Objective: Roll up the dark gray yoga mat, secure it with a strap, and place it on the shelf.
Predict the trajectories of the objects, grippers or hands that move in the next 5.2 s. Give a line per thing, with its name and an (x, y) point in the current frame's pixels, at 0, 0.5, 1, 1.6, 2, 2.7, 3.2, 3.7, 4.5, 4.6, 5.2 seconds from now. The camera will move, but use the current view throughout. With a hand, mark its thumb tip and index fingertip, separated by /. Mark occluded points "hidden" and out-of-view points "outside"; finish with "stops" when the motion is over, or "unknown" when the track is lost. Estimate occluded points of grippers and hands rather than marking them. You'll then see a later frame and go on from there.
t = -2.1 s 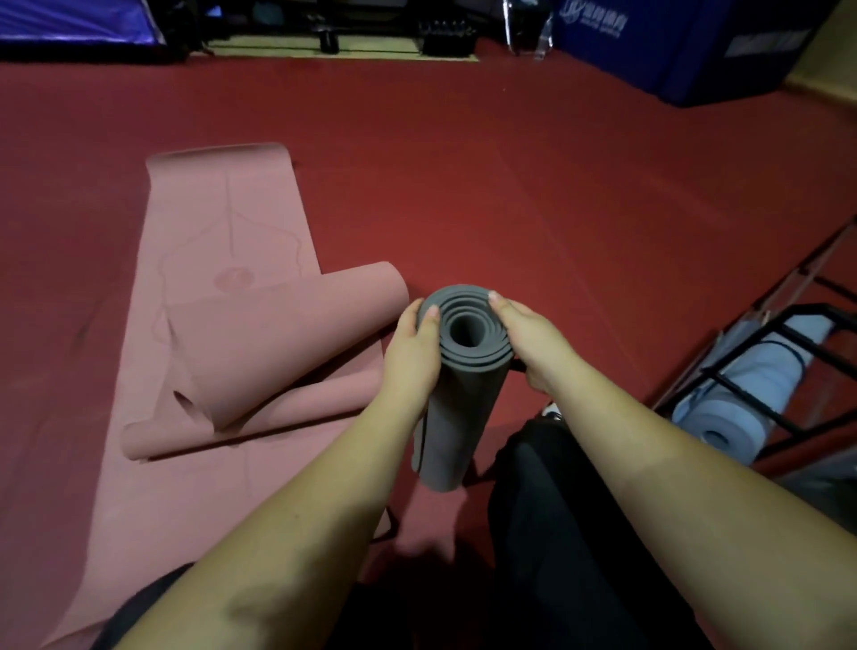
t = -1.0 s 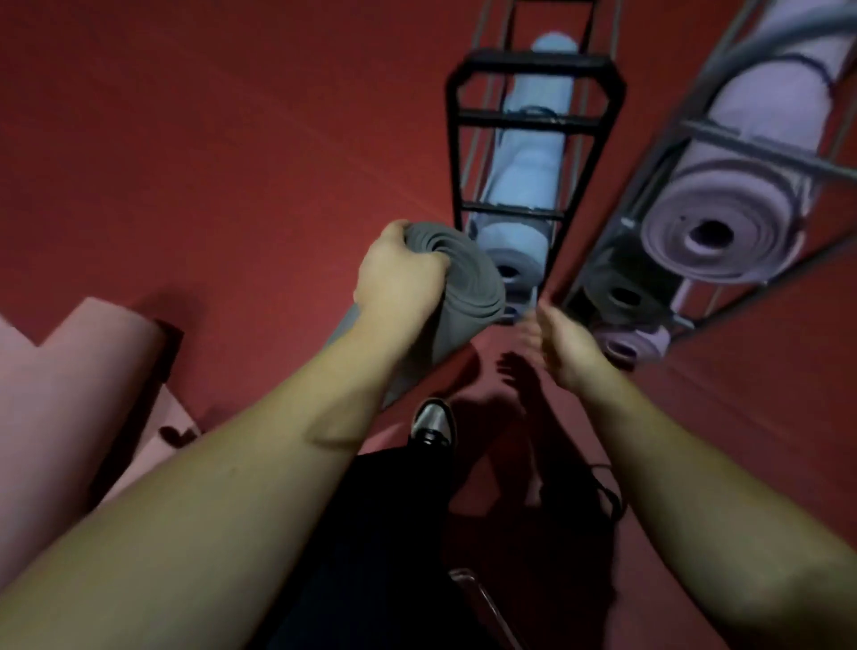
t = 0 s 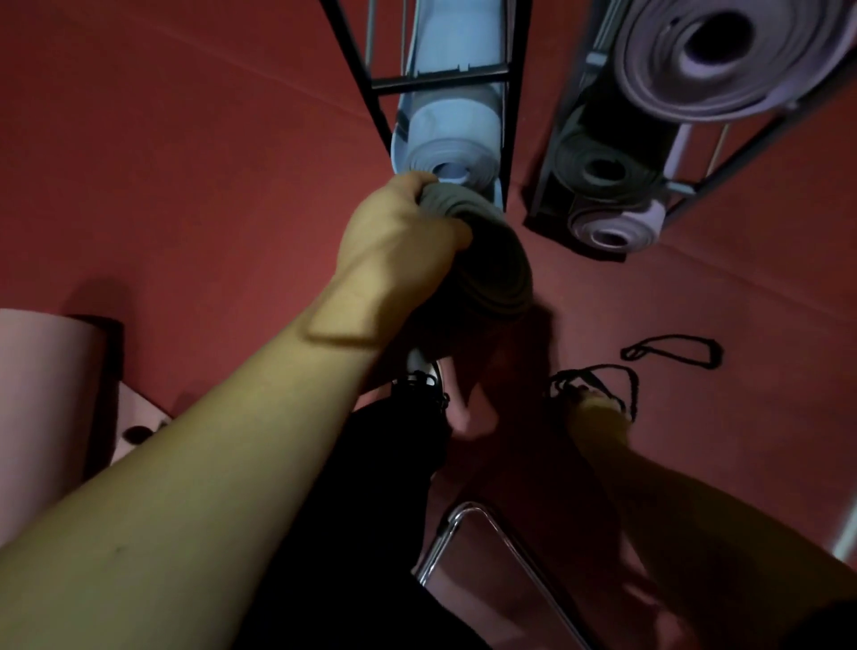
dark gray rolled yoga mat: (449, 295) (227, 401) outside outside outside outside outside outside (13, 576) (25, 558) (78, 509)
black elastic loop strap: (596, 383) (516, 364) outside outside hidden outside outside outside outside outside (36, 642)
left hand: (466, 234)/(456, 188) (213, 315)/(185, 215) outside outside outside outside outside outside outside outside outside/(14, 545)
right hand: (572, 402)/(578, 392) (521, 329)/(526, 345) outside outside outside outside outside outside (20, 502)/(66, 495) (41, 484)/(73, 481) (120, 453)/(114, 474)

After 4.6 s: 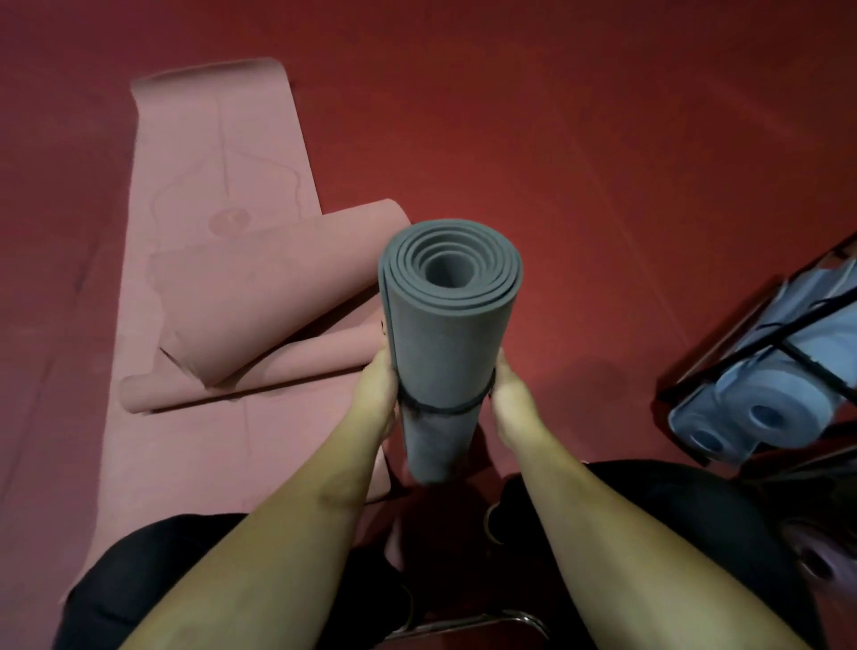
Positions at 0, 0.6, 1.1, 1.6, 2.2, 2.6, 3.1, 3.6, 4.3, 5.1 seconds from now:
dark gray rolled yoga mat: (445, 365) (447, 362) (439, 364) (464, 251) (655, 441) (729, 464) (718, 438) (731, 418) (827, 384) outside
black elastic loop strap: (443, 409) (443, 419) (439, 427) (471, 215) (798, 376) outside outside outside outside outside
left hand: (398, 330)/(413, 342) (409, 338)/(423, 348) (388, 375)/(414, 379) (422, 259)/(420, 274) (725, 426)/(631, 361) (826, 431)/(711, 391) (807, 401)/(713, 383) (811, 410)/(739, 359) (819, 430)/(758, 363) outside/(802, 374)
right hand: (500, 347)/(481, 353) (480, 357)/(465, 362) (477, 402)/(467, 385) (495, 322)/(485, 293) (644, 459)/(615, 426) (756, 459)/(705, 460) (744, 423)/(700, 422) (756, 435)/(696, 412) (836, 408)/(785, 388) outside/(823, 444)

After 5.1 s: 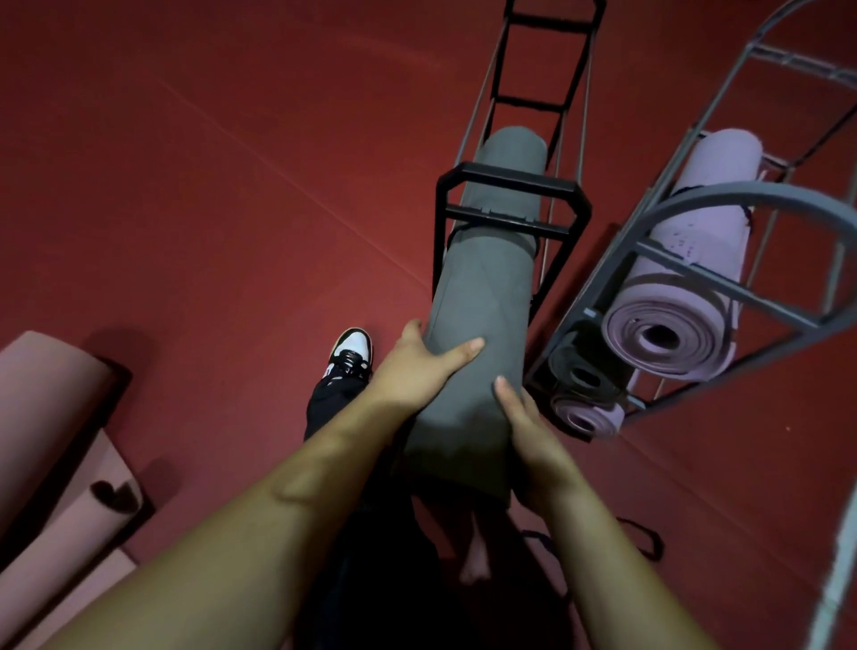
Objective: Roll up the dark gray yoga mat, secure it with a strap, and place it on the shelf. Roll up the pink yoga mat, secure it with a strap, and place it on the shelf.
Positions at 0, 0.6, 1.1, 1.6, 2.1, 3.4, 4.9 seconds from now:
dark gray rolled yoga mat: (482, 295) (506, 240) (505, 240) (512, 192) (503, 181) hidden hidden
black elastic loop strap: (495, 225) (524, 159) (523, 158) (524, 115) (512, 112) hidden hidden
partly rolled pink yoga mat: (47, 462) (47, 462) (47, 462) (47, 462) (47, 462) outside outside
left hand: (486, 342)/(434, 325) (496, 291)/(453, 282) (495, 299)/(475, 315) (499, 260)/(488, 272) (462, 238)/(442, 275) outside outside
right hand: (490, 377)/(485, 373) (508, 295)/(503, 301) (510, 305)/(497, 312) (514, 262)/(500, 270) (520, 259)/(504, 277) outside outside

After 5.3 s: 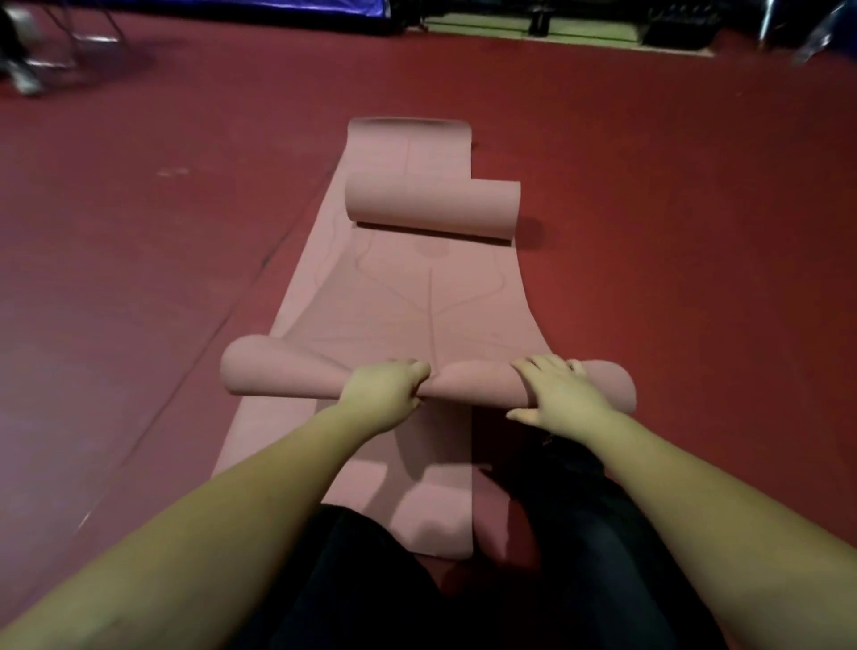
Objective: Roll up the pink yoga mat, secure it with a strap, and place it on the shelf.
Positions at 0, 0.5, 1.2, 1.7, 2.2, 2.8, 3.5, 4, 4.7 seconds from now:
partly rolled pink yoga mat: (431, 308) (446, 315) (443, 405) (443, 414) (444, 425) (444, 438) (443, 411) (442, 407) (444, 416)
left hand: (422, 395)/(416, 378) (399, 433)/(357, 410) (417, 508)/(371, 506) (393, 529)/(358, 519) (366, 522)/(342, 529) (305, 566)/(275, 602) (302, 509)/(289, 501) (312, 504)/(304, 483) (331, 543)/(296, 558)
right hand: (508, 413)/(512, 361) (542, 422)/(556, 403) (573, 536)/(597, 533) (572, 553)/(611, 564) (570, 558)/(622, 584) (592, 573)/(635, 605) (635, 533)/(642, 537) (608, 522)/(646, 552) (624, 510)/(669, 563)

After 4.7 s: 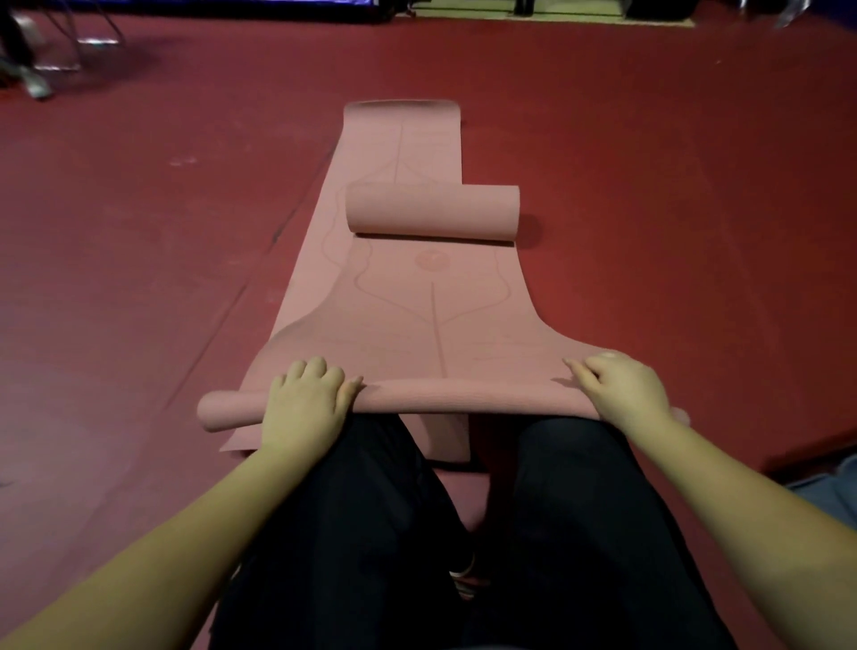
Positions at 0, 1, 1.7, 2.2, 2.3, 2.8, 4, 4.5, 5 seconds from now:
left hand: (354, 384)/(329, 402) (359, 338)/(332, 362) (343, 373)/(364, 343) (369, 373)/(337, 396) (360, 369)/(335, 392) (356, 339)/(344, 359) (379, 320)/(351, 354) (378, 345)/(358, 356) (376, 350)/(354, 359)
right hand: (570, 362)/(600, 391) (569, 354)/(590, 368) (545, 366)/(560, 369) (549, 367)/(563, 374) (541, 362)/(560, 375) (541, 367)/(579, 386) (544, 332)/(572, 361) (544, 361)/(571, 365) (544, 339)/(573, 367)

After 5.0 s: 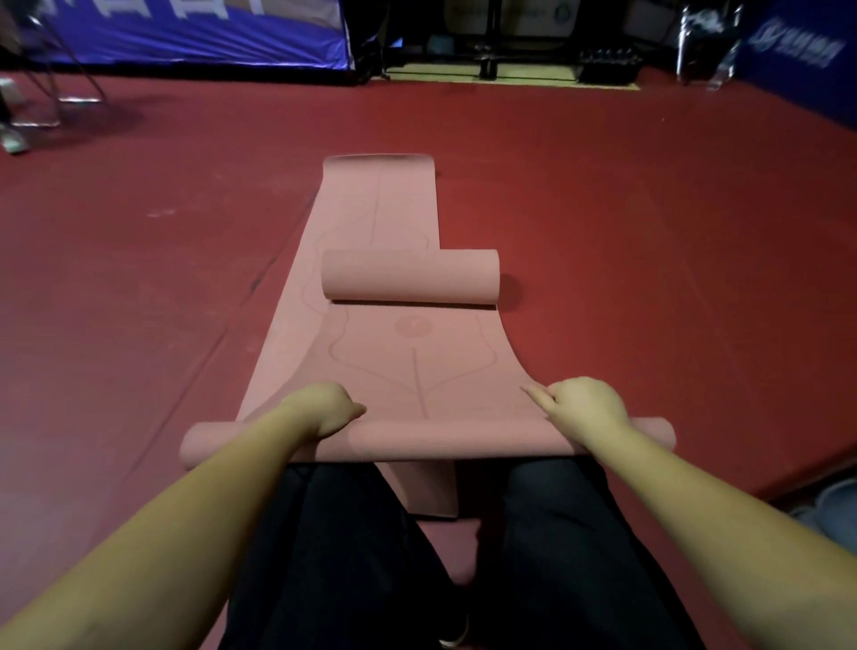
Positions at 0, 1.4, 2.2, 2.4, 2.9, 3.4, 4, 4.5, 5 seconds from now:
left hand: (359, 405)/(337, 415) (349, 393)/(331, 420) (338, 386)/(334, 398) (362, 405)/(342, 430) (364, 390)/(344, 407) (360, 395)/(346, 407) (357, 377)/(342, 405) (370, 372)/(345, 401) (369, 385)/(345, 403)
right hand: (525, 387)/(555, 414) (525, 399)/(547, 402) (520, 400)/(543, 418) (520, 390)/(538, 407) (523, 400)/(546, 395) (522, 393)/(544, 415) (512, 393)/(536, 412) (519, 380)/(545, 388) (524, 384)/(533, 398)

